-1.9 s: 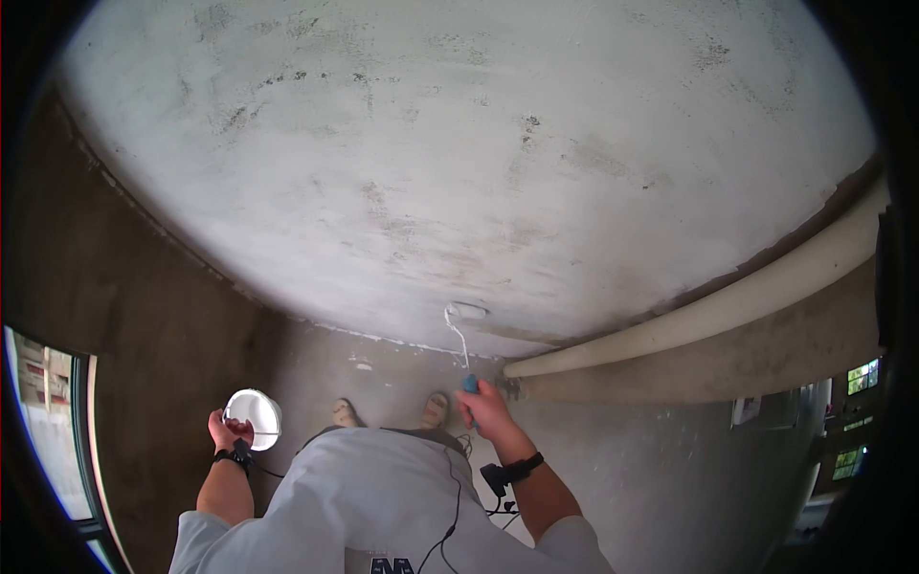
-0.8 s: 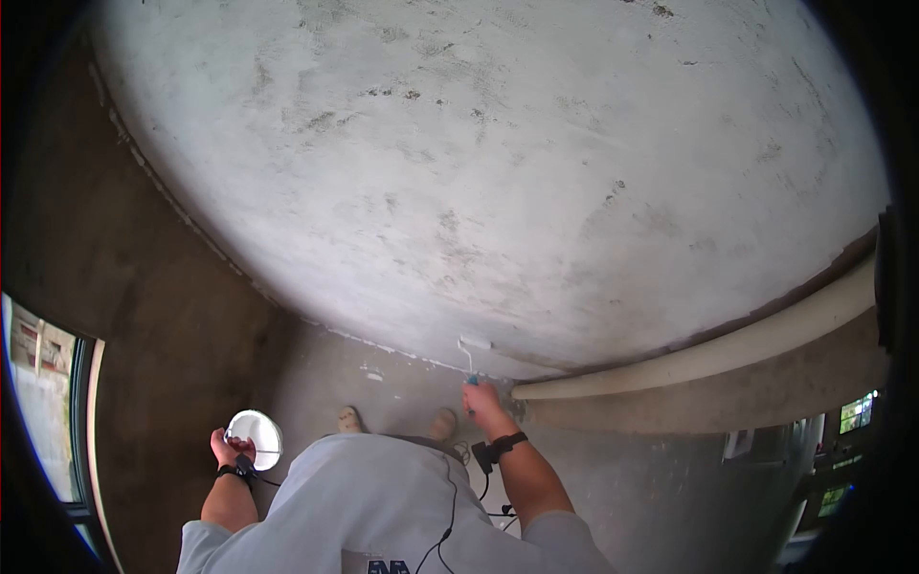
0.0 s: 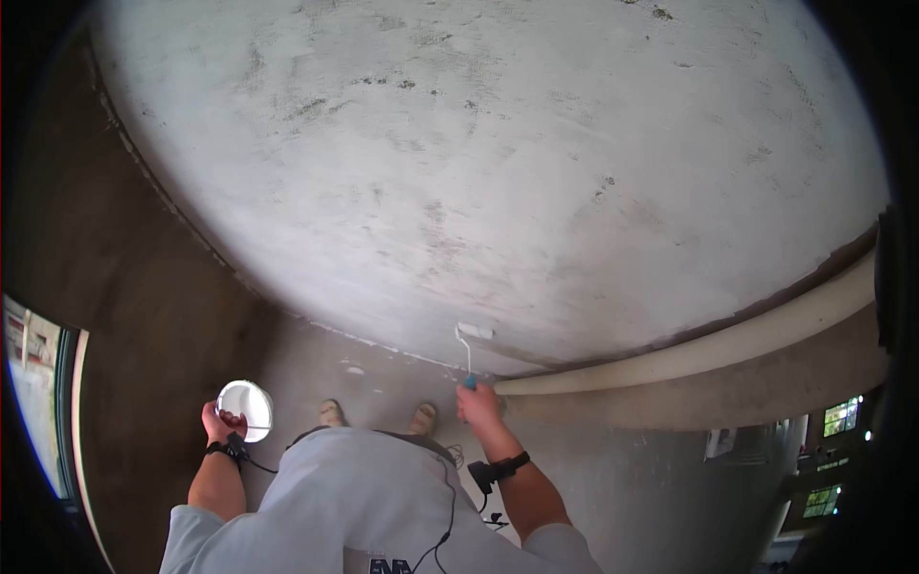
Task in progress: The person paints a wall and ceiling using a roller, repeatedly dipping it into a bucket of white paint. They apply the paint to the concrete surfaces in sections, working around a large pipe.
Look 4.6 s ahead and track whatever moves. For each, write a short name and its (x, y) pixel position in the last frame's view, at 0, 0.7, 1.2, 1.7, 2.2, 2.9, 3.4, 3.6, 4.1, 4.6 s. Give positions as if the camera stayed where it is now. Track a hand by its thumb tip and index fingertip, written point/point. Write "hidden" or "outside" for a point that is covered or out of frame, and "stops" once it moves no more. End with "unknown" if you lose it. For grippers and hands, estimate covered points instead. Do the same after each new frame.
small paint roller with blue handle: (468, 353) (465, 352) (468, 350) (440, 341) (443, 346) (490, 355) (504, 360) (502, 355) (472, 355) (477, 358)
small white paint bucket: (244, 410) (244, 440) (243, 410) (245, 417) (236, 451) (244, 417) (263, 396) (265, 411) (254, 453) (249, 442)
left hand: (217, 403)/(222, 416) (218, 431)/(223, 435) (227, 405)/(233, 407) (225, 406)/(230, 409) (205, 440)/(208, 435) (218, 403)/(222, 403) (236, 383)/(241, 385) (234, 397)/(239, 398) (209, 438)/(219, 441) (211, 420)/(220, 425)
right hand: (462, 386)/(465, 397) (462, 382)/(463, 391) (453, 391)/(455, 403) (431, 376)/(434, 384) (443, 370)/(447, 373) (489, 397)/(490, 405) (501, 400)/(501, 410) (498, 386)/(499, 396) (468, 374)/(468, 379) (475, 382)/(473, 389)

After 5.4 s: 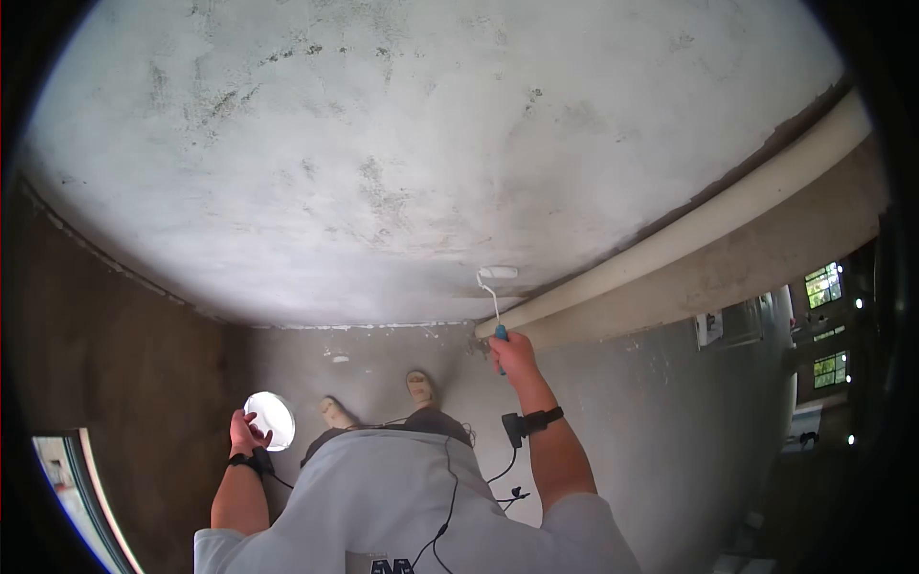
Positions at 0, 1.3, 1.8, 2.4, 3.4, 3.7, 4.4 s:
small paint roller with blue handle: (495, 301) (482, 307) (523, 300) (498, 300) (472, 308) (496, 308) (512, 308)
small white paint bucket: (269, 422) (312, 497) (295, 444) (280, 437) (327, 508) (312, 484) (291, 425)
left hand: (246, 412)/(254, 416) (276, 500)/(287, 499) (264, 443)/(272, 446) (251, 434)/(258, 436) (289, 511)/(303, 513) (275, 480)/(286, 480) (259, 427)/(268, 431)
right hand: (495, 339)/(496, 347) (487, 325)/(491, 327) (533, 329)/(533, 335) (504, 336)/(508, 347) (480, 328)/(483, 332) (509, 337)/(513, 344) (517, 343)/(518, 348)

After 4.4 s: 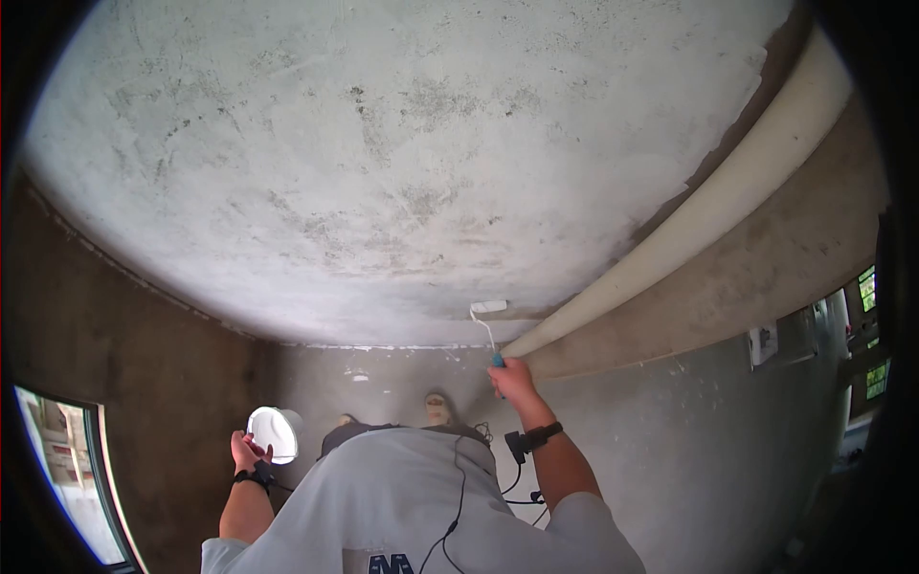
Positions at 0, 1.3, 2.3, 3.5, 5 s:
small paint roller with blue handle: (490, 331) (480, 330) (509, 338) (511, 341) (515, 351)
small white paint bucket: (273, 435) (294, 498) (292, 483) (298, 477) (296, 476)
left hand: (244, 432)/(251, 437) (263, 493)/(274, 497) (261, 474)/(269, 478) stops
right hand: (494, 369)/(497, 375) (484, 356)/(486, 362) (528, 353)/(530, 355) (532, 360)/(533, 358) (533, 369)/(536, 371)

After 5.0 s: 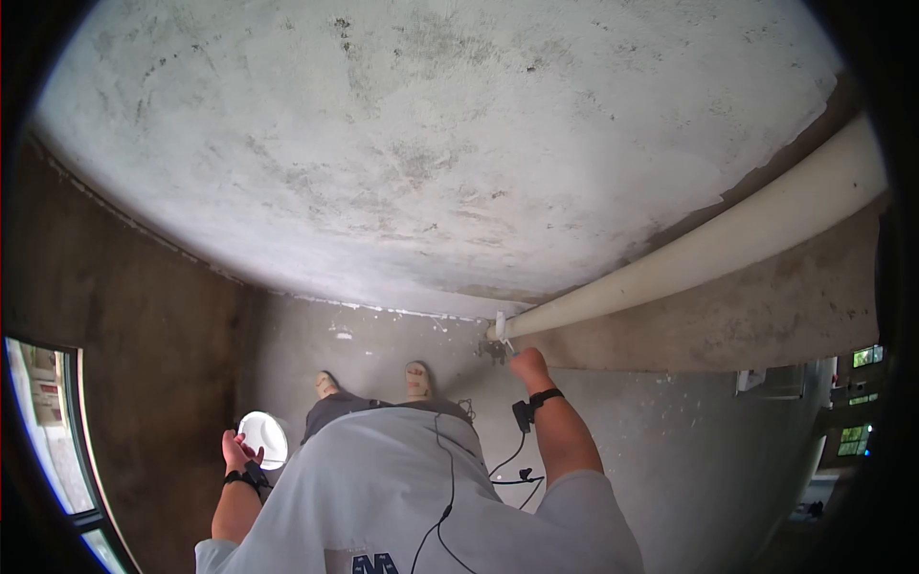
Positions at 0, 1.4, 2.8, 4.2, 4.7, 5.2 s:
small paint roller with blue handle: (504, 336) (496, 317) (489, 306) (547, 295) (534, 293) (486, 300)
small white paint bucket: (263, 439) (245, 413) (250, 436) (252, 414) (239, 385) (216, 362)
left hand: (234, 432)/(242, 437) (219, 402)/(225, 408) (220, 423)/(228, 429) (222, 403)/(228, 411) (212, 371)/(219, 377) (200, 350)/(206, 356)
right hand: (520, 357)/(523, 360) (497, 350)/(493, 356) (492, 323)/(492, 335) (528, 320)/(527, 320) (509, 310)/(511, 312) (454, 332)/(455, 339)

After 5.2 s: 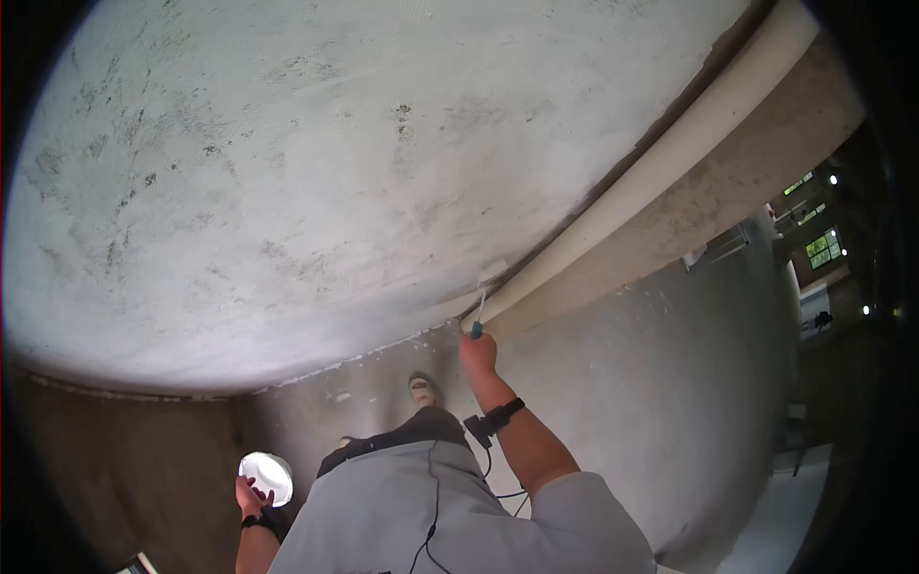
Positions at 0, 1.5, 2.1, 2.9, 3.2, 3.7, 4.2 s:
small paint roller with blue handle: (482, 298) (505, 278) (490, 286) (514, 272) (510, 272) (469, 308) (463, 303)
small white paint bucket: (266, 479) (307, 474) (293, 477) (329, 473) (316, 473) (285, 460) (277, 450)
left hand: (245, 477)/(253, 480) (282, 479)/(290, 481) (266, 474)/(274, 478) (301, 478)/(311, 481) (291, 474)/(299, 477) (266, 455)/(272, 459) (256, 447)/(262, 451)
right hand: (471, 335)/(473, 340) (475, 306)/(475, 307) (455, 328)/(460, 325) (489, 289)/(490, 294) (481, 299)/(483, 303) (454, 335)/(455, 341) (446, 331)/(450, 336)

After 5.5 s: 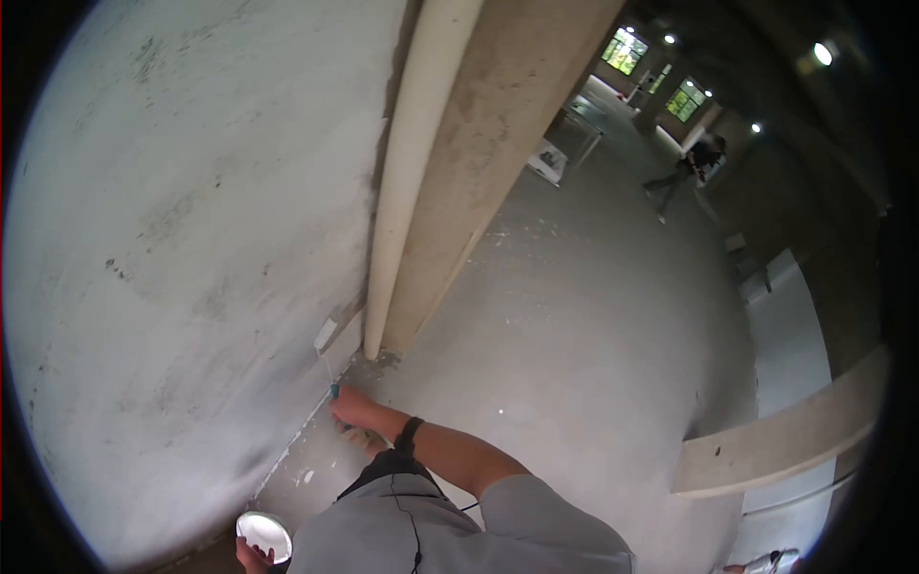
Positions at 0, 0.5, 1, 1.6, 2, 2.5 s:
small paint roller with blue handle: (326, 363) (340, 333) (352, 311) (294, 384) (282, 423) (300, 471)
small white paint bucket: (264, 538) (256, 525) (249, 510) (238, 538) (241, 555) (239, 535)

